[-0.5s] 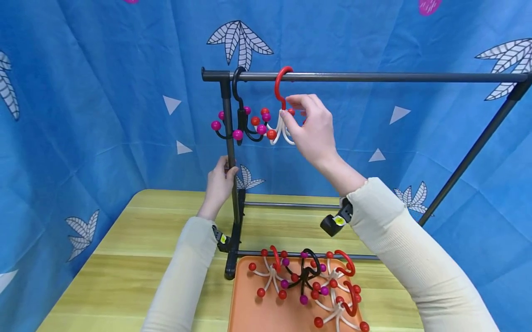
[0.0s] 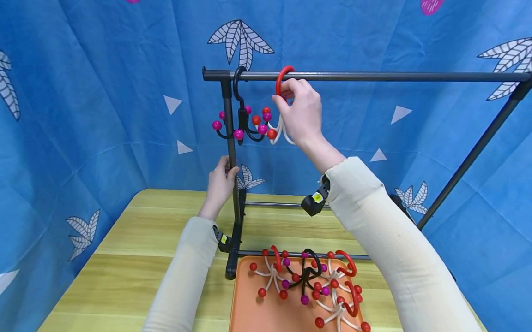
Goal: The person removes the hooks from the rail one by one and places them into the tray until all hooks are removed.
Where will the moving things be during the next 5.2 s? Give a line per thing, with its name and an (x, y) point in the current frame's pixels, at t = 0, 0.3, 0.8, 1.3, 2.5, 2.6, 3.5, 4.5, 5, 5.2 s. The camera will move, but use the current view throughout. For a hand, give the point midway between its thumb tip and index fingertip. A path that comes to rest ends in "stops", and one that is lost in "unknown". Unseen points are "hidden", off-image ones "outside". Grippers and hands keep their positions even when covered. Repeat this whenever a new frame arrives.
white multi-prong hanger with red hook and balls: (281, 116) (289, 108) (308, 120) (313, 146) (312, 233) (313, 238) (308, 289) (300, 311) (298, 315) (300, 315)
right hand: (277, 93) (286, 86) (307, 97) (313, 126) (315, 216) (315, 222) (311, 272) (302, 304) (297, 312) (305, 292)

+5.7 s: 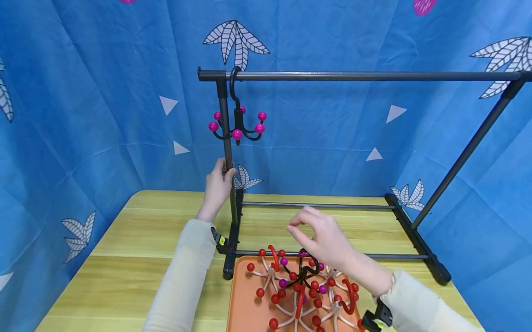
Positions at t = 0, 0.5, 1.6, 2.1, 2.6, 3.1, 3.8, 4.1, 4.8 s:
black multi-prong hanger with pink balls: (239, 118) (239, 118) (238, 118) (245, 111) (253, 116) (265, 171) (266, 237) (263, 260) (256, 312)
right hand: (289, 227) (268, 165) (232, 95) (241, 88) (255, 92) (267, 151) (266, 220) (264, 245) (257, 299)

